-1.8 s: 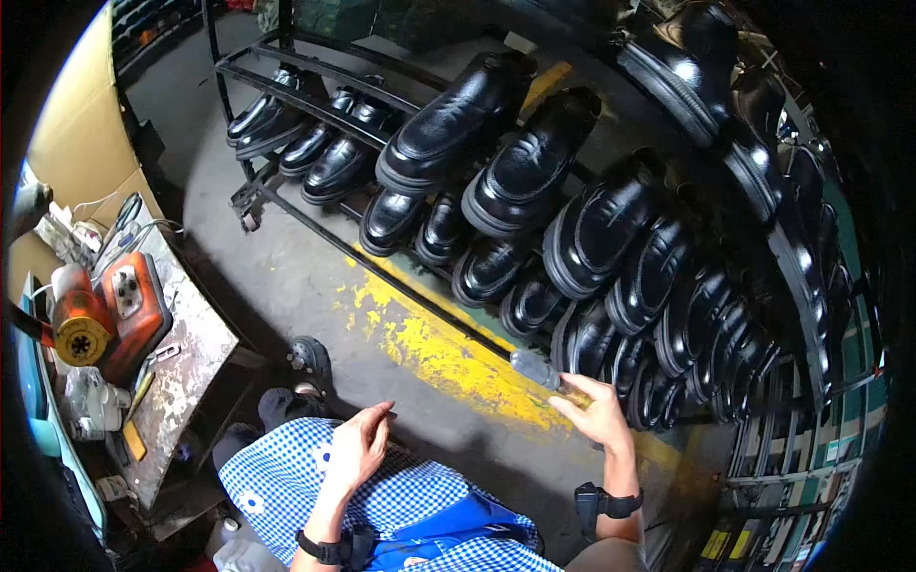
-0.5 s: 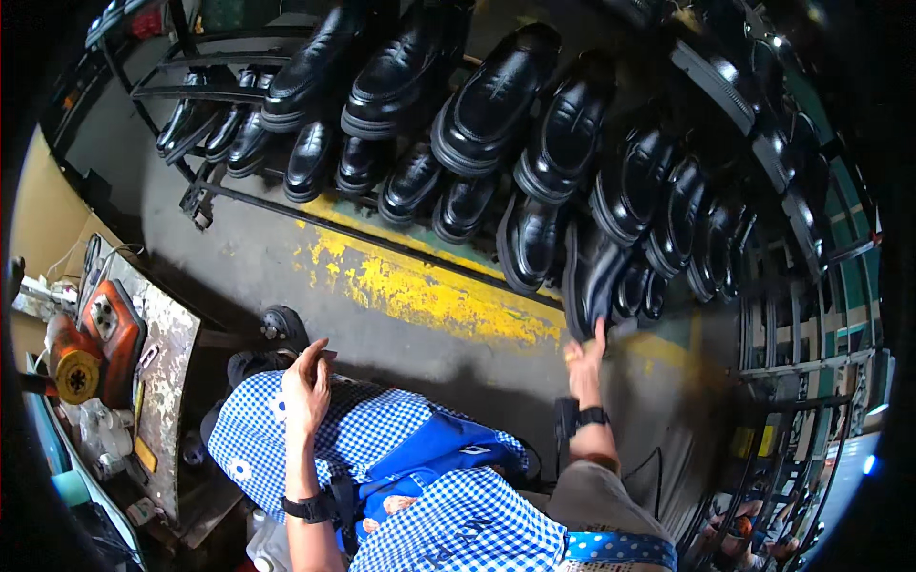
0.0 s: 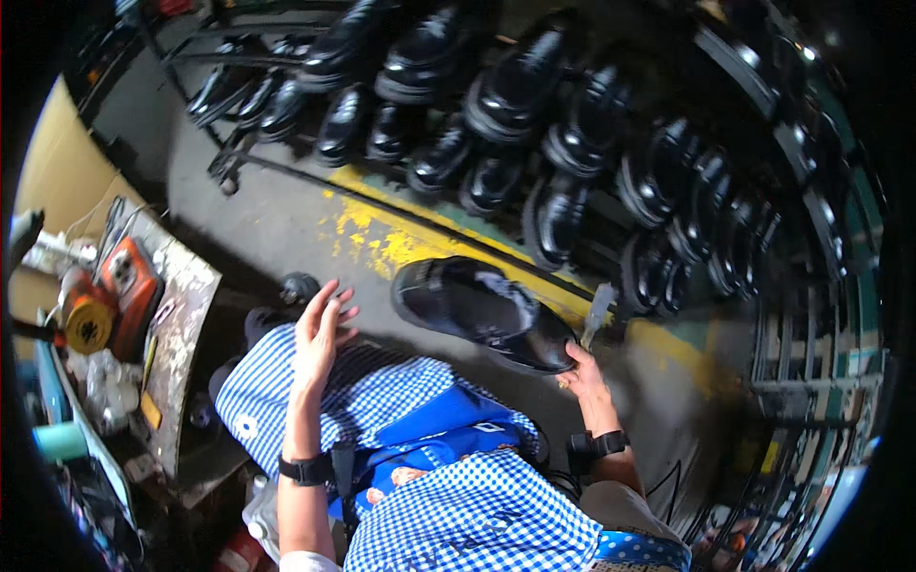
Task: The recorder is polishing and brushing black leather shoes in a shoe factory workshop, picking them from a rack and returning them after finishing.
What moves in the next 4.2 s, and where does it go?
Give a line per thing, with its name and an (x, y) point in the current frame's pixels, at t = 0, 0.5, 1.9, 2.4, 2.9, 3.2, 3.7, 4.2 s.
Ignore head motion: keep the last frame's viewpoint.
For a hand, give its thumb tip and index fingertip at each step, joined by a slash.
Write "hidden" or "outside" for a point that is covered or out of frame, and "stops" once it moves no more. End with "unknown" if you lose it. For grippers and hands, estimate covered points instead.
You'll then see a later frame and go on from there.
small polishing brush: (597, 315) (556, 282) (639, 373) (624, 303) (589, 269) (593, 331) (497, 267) (376, 227)
black leather shoe: (484, 312) (380, 334) (626, 290) (612, 246) stops
black leather shoe: (555, 219) (555, 219) (555, 219) (555, 219) (560, 223) (553, 282) (348, 300) (237, 295)
left hand: (332, 300)/(335, 284) (292, 321)/(292, 280) (349, 316)/(358, 303) (358, 328)/(364, 311) (363, 330)/(367, 313) (366, 332)/(373, 316) (295, 307)/(281, 288) (246, 322)/(234, 310)
right hand: (565, 343)/(553, 342) (506, 331)/(511, 274) (628, 353)/(617, 357) (610, 276)/(595, 288) (568, 256)/(563, 269) (574, 350)/(560, 354) (469, 326)/(463, 304) (351, 299)/(351, 264)

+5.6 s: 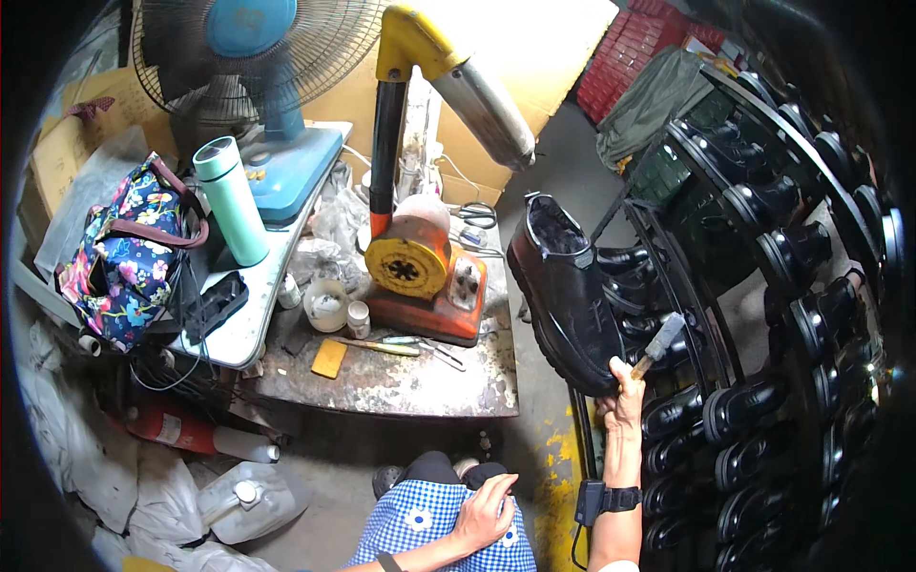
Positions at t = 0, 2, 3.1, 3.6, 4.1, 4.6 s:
small polishing brush: (657, 347) (617, 517) outside (650, 548) (632, 568) outside
black leather shoe: (565, 293) (554, 512) outside stops
black leather shoe: (673, 533) (673, 533) (673, 533) (674, 533) (659, 570) (626, 546)
right hand: (613, 360)/(612, 372) (586, 553)/(601, 510) outside (662, 531)/(635, 532) outside outside

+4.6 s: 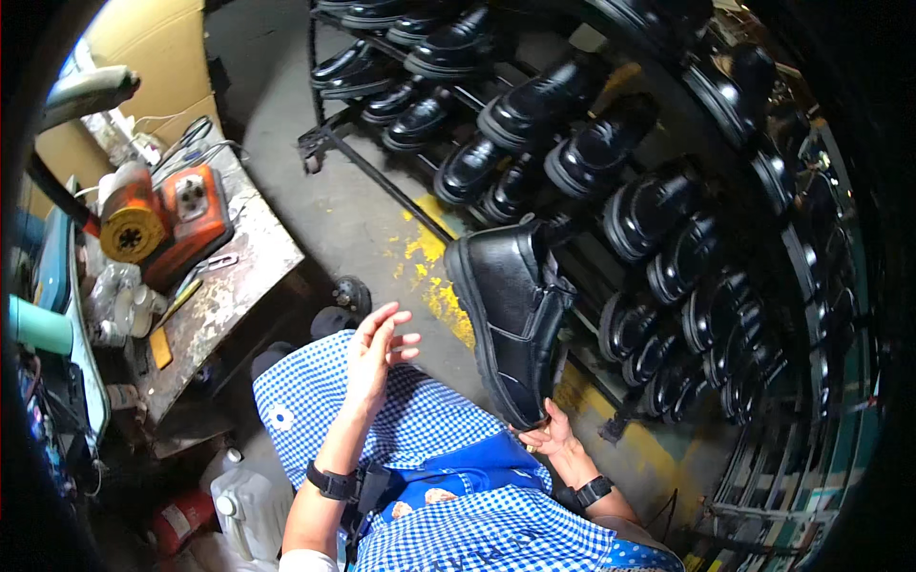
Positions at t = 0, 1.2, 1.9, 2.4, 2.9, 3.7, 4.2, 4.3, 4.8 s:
small polishing brush: (558, 369) (497, 323) (484, 255) (359, 142) (337, 115) (603, 396) (595, 359) (596, 339) (564, 276)
black leather shoe: (512, 317) (347, 360) (327, 240) (218, 147) (204, 114) (583, 333) (595, 311) (597, 301) (596, 286)
left hand: (389, 320)/(394, 304) (292, 309)/(310, 284) (272, 319)/(258, 296) (293, 350)/(283, 330) (293, 353)/(282, 333) (273, 355)/(266, 333) (264, 350)/(261, 329) (264, 350)/(261, 330) (273, 357)/(275, 335)
right hand: (551, 397)/(511, 411) (490, 375)/(486, 365) (437, 304)/(451, 263) (318, 181)/(346, 148) (289, 152)/(327, 121) (578, 401)/(569, 409) (573, 338)/(563, 351) (583, 316)/(569, 332) (538, 266)/(529, 280)

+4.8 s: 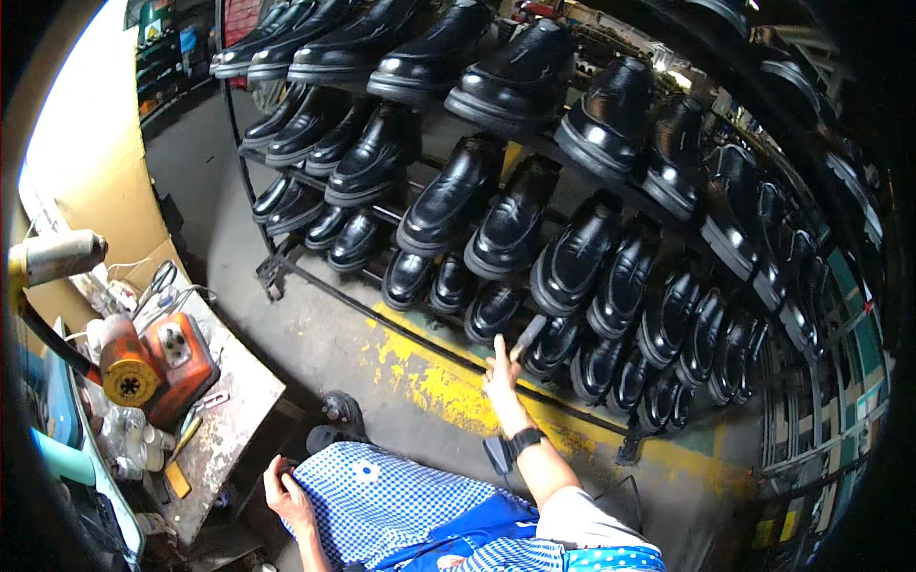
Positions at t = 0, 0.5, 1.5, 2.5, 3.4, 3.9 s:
small polishing brush: (524, 340) (534, 378) (448, 418) (451, 384) (471, 393) (571, 389)
black leather shoe: (492, 310) (506, 344) (315, 479) (307, 437) (353, 406) (505, 355)
left hand: (281, 475)/(278, 457) (286, 476)/(285, 460) (240, 450)/(257, 426) (284, 451)/(248, 441) (300, 455)/(294, 436) (285, 477)/(286, 464)
right hand: (496, 340)/(494, 353) (509, 374)/(504, 394) (459, 465)/(437, 421) (447, 427)/(428, 425) (459, 424)/(448, 434) (531, 393)/(538, 406)

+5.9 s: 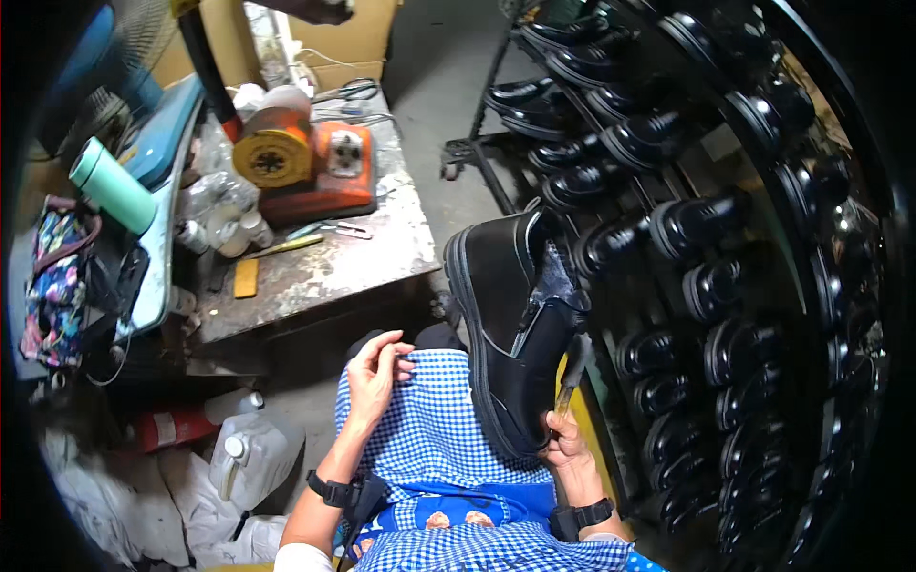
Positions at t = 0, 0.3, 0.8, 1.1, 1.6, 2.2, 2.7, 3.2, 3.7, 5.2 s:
small polishing brush: (572, 372) (555, 361) (510, 418) (558, 401) (630, 386) (613, 309) (613, 282) (570, 342) (570, 354) (606, 314)
black leather shoe: (515, 329) (454, 331) (398, 354) (451, 342) (621, 343) (638, 303) stops
black leather shoe: (613, 246) (613, 246) (613, 246) (613, 246) (613, 246) (613, 246) (613, 240) (546, 278) (480, 291) (599, 259)
left hand: (392, 345)/(398, 332) (388, 334)/(372, 292) (369, 372)/(358, 312) (378, 366)/(375, 307) (386, 348)/(395, 334) (405, 365)/(414, 358) (411, 370)/(421, 363) (409, 369)/(419, 362) (419, 349)/(404, 309) (469, 379)/(478, 363)
right hand: (548, 416)/(540, 413) (520, 413)/(516, 399) (483, 440)/(511, 386) (506, 432)/(516, 389) (605, 374)/(596, 383) (582, 303)/(576, 316) (602, 254)/(590, 274) (554, 353)/(530, 361) (519, 386)/(534, 362) (583, 290)/(577, 309)

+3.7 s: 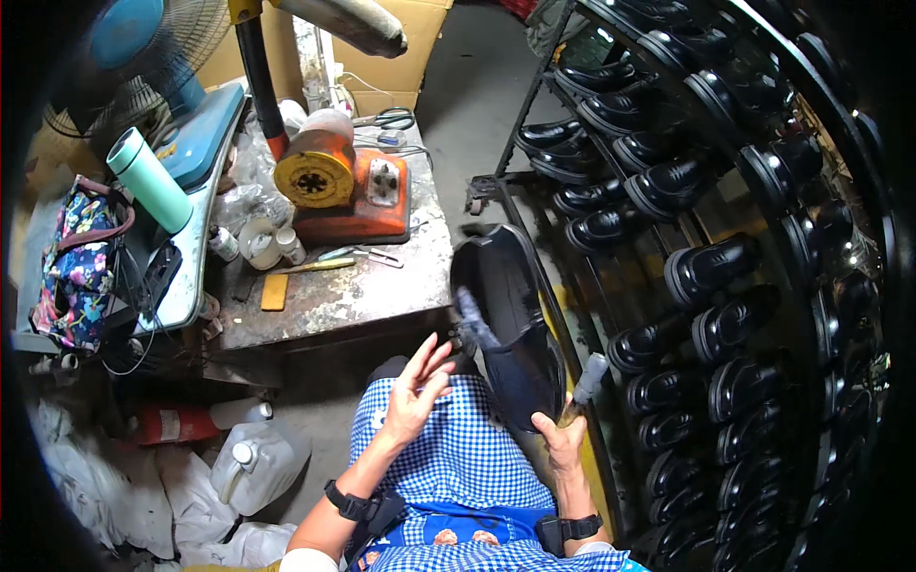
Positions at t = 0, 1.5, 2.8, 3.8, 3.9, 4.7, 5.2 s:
small polishing brush: (584, 389) (617, 353) (599, 298) (528, 393) (536, 390) (531, 390) (541, 386)
black leather shoe: (508, 326) (615, 300) (637, 301) stops
black leather shoe: (605, 229) (605, 229) (593, 255) (429, 371) (427, 375) (416, 387) (430, 381)
left hand: (443, 377)/(432, 337) (487, 408)/(497, 393) (497, 414)/(505, 404) (378, 342)/(389, 368) (346, 336)/(376, 344) (430, 405)/(419, 404) (426, 374)/(424, 368)
right hand: (535, 416)/(549, 395) (598, 330)/(590, 348) (585, 285)/(578, 298) (498, 445)/(503, 405) (500, 444)/(490, 410) (487, 441)/(497, 408) (501, 427)/(496, 406)

